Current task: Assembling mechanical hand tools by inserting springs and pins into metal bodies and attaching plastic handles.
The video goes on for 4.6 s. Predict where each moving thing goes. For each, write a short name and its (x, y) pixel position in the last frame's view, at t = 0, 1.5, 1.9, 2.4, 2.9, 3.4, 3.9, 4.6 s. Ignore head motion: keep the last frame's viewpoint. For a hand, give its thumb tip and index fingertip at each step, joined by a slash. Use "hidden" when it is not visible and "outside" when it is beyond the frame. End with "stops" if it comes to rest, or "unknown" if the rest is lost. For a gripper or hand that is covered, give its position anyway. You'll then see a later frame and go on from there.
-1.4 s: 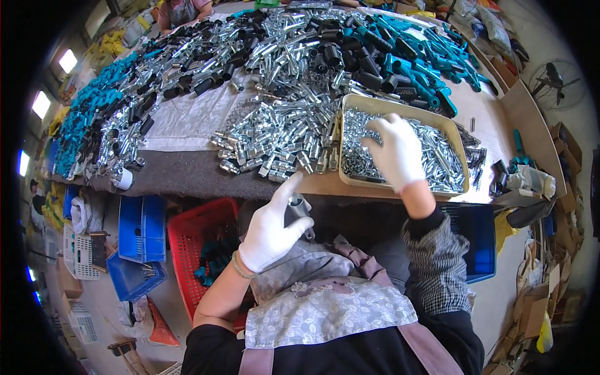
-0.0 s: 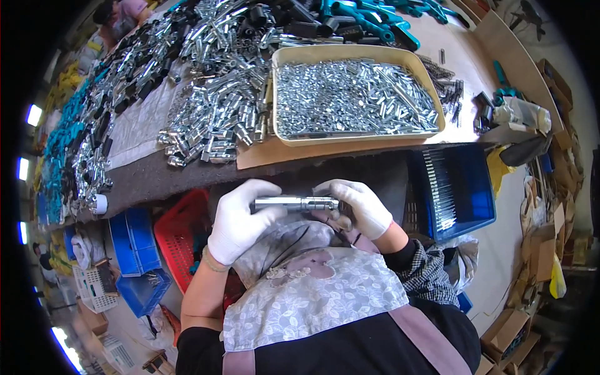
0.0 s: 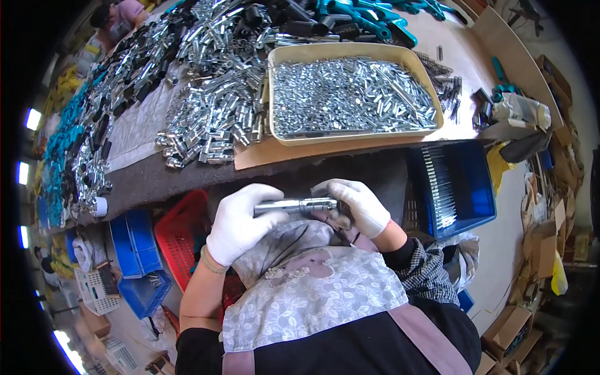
chrome cylindrical tool body: (292, 205) (316, 224) (311, 221) (315, 222) (313, 220) (250, 197) (251, 210) (278, 231)
thin steel plunger rod: hidden hidden hidden hidden (426, 176) (293, 210) (291, 209) (316, 210)
left hand: (282, 216)/(278, 196) (311, 229)/(316, 213) (310, 230)/(313, 213) (315, 229)/(318, 213) (312, 232)/(314, 214) (253, 213)/(246, 191) (253, 226)/(245, 203) (280, 244)/(276, 225)
right hand: (331, 185)/(315, 194) (445, 205)/(443, 205) (422, 144)/(421, 138) (417, 134)/(417, 128) (429, 167)/(431, 162) (297, 219)/(289, 203) (300, 212)/(300, 206) (308, 225)/(308, 207)

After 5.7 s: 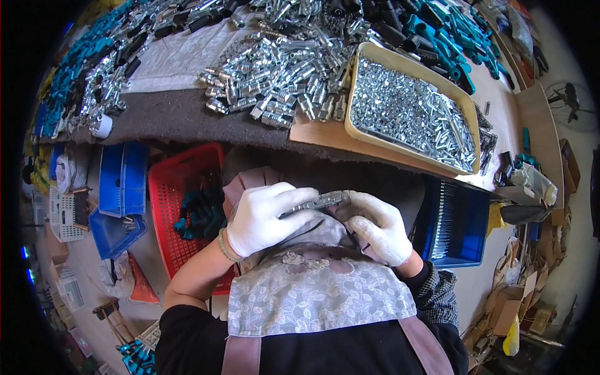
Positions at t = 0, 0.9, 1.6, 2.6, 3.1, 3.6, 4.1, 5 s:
chrome cylindrical tool body: (316, 202) (301, 187) (314, 187) (304, 233) hidden hidden hidden hidden
teal slotted plastic sleeve: hidden (418, 30) (404, 96) (338, 226) (346, 220) (354, 213) (332, 215) (335, 217)
left hand: (309, 215)/(312, 196) (300, 200)/(300, 180) (307, 200)/(309, 177) (320, 247)/(327, 216) (339, 250)/(350, 219) (346, 232)/(354, 200) (334, 226)/(336, 199) (329, 233)/(335, 206)
right hand: (350, 223)/(340, 198) (423, 36)/(420, 28) (401, 122)/(396, 104) (345, 242)/(338, 208) (331, 243)/(322, 205) (427, 130)/(425, 130) (351, 212)/(349, 205) (339, 229)/(337, 217)

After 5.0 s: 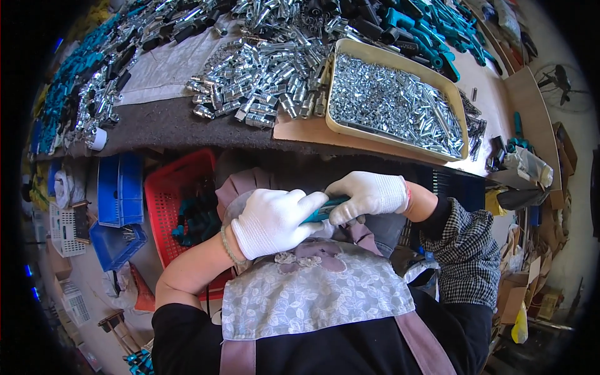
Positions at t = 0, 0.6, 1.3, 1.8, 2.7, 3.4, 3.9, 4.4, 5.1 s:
teal slotted plastic sleeve: (323, 210) (329, 210) (336, 197) (331, 195) (316, 190) (340, 188) (326, 175) (323, 161) (319, 155)
left hand: (318, 226)/(322, 199) (325, 229)/(329, 199) (309, 212)/(331, 181) (314, 217)/(323, 184) (309, 203)/(326, 147) (316, 205)/(333, 170) (309, 200)/(311, 167) (313, 177)/(317, 158) (296, 168)/(320, 157)
right hand: (327, 222)/(326, 211) (325, 218)/(330, 206) (348, 186)/(348, 181) (396, 104)/(394, 103) (326, 193)/(324, 175) (389, 117)/(394, 115) (392, 119)/(388, 114) (325, 172)/(333, 169) (389, 48)/(386, 44)

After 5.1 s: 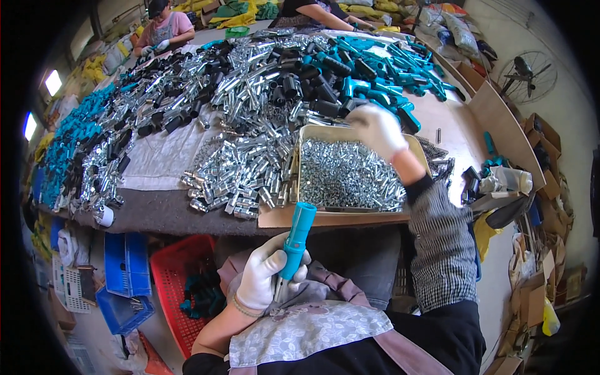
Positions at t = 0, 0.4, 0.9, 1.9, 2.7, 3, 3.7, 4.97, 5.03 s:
teal slotted plastic sleeve: (297, 239) (302, 240) (304, 246) (299, 278) (298, 275) (301, 271) (297, 261) (290, 264) (287, 264)
black tubular grip: hidden (370, 107) (348, 207) (319, 267) (317, 264) (322, 258) (320, 249) (313, 248) (309, 248)
dark coil spring: hidden hidden hidden hidden (455, 186) (449, 185) (347, 235) (337, 232) (334, 229)
left hand: (278, 254)/(300, 239) (288, 252)/(306, 239) (293, 261)/(303, 242) (326, 288)/(318, 256) (322, 283)/(316, 251) (329, 280)/(318, 245) (324, 272)/(318, 235) (312, 271)/(306, 235) (313, 272)/(306, 236)
right hand: (350, 125)/(348, 121) (378, 106)/(380, 107) (347, 228)/(348, 183) (445, 183)/(444, 182) (452, 190)/(454, 187) (447, 186)/(450, 181) (354, 247)/(352, 236) (370, 199)/(356, 182) (368, 212)/(349, 188)

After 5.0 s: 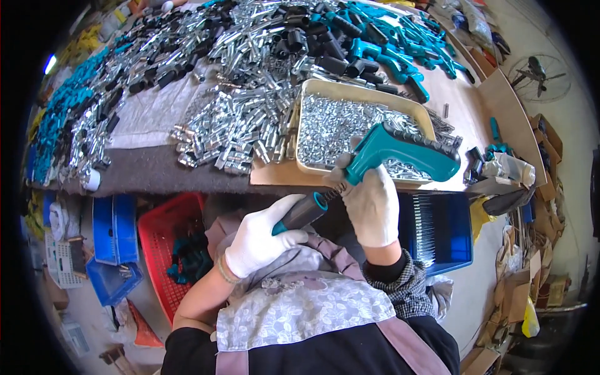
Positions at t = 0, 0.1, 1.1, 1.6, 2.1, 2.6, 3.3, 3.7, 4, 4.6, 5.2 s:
chrome cylindrical tool body: hidden hidden hidden hidden hidden hidden hidden (219, 218) (269, 182) (265, 216) (269, 228)
teal slotted plastic sleeve: (279, 228) (276, 229) (247, 261) (249, 258) (244, 255) hidden hidden hidden (289, 211) (289, 229) (291, 238)
black tubular grip: (305, 211) (301, 211) (273, 259) (274, 252) (268, 247) (268, 268) (248, 226) (290, 252) (306, 237) hidden hidden
teal and black pistol handle: (398, 150) (392, 155) (329, 231) (327, 242) (336, 233) (319, 263) (278, 204) (328, 268) (325, 261) (354, 235) (369, 235)
chrome nozzle tip: hidden hidden hidden hidden hidden hidden hidden hidden hidden (233, 200) (235, 220)
left hand: (303, 237)/(297, 197) (304, 238)/(297, 198) (265, 279)/(277, 246) (264, 272)/(269, 239) (261, 255)/(260, 237) (258, 268)/(264, 254) (259, 239)/(254, 221) (270, 236)/(273, 231) (224, 147)/(220, 135) (231, 200)/(236, 194) (249, 227)/(244, 219)
right hand: (370, 160)/(355, 141) (369, 173)/(348, 146) (321, 261)/(297, 259) (316, 261)/(302, 237) (375, 185)/(341, 168) (321, 228)/(299, 212) (321, 262)/(302, 246) (279, 238)/(269, 235) (292, 222)/(285, 212) (282, 239)/(276, 206) (289, 246)/(282, 217)

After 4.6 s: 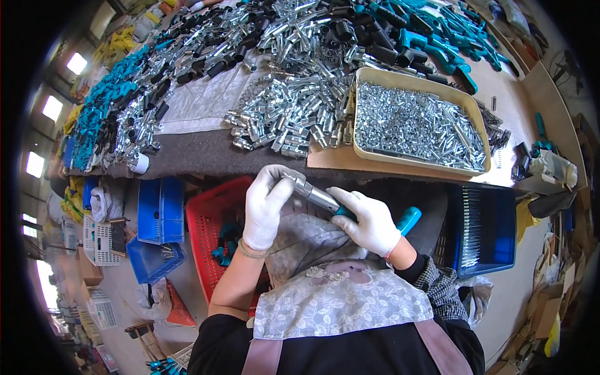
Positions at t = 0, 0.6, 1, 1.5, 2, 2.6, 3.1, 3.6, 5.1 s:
chrome cylindrical tool body: (320, 198) (323, 210) (328, 220) (332, 221) (333, 218) (352, 208) hidden hidden hidden
teal slotted plastic sleeve: (343, 212) (344, 221) (353, 226) hidden hidden (374, 218) (360, 210) hidden hidden
teal and black pistol handle: (407, 221) (421, 222) (409, 225) (416, 223) (420, 220) (395, 250) (316, 232) (339, 234) (353, 208)
chrome nozzle tip: (290, 180) (289, 200) (299, 211) (306, 213) (306, 211) (336, 191) hidden hidden hidden
left hand: (287, 179)/(293, 174) (303, 208)/(299, 200) (306, 228)/(308, 197) (308, 223)/(313, 207) (312, 225)/(315, 207) (325, 229)/(333, 210) (315, 241)/(321, 208) (342, 235)/(340, 218) (339, 221)/(338, 209)
right hand: (335, 222)/(332, 188) (342, 229)/(337, 199) (343, 234)/(338, 215) (343, 232)/(340, 213) (345, 231)/(343, 212) (365, 225)/(357, 218) (367, 195)/(362, 197) (363, 226)/(362, 218) (352, 196)/(353, 192)

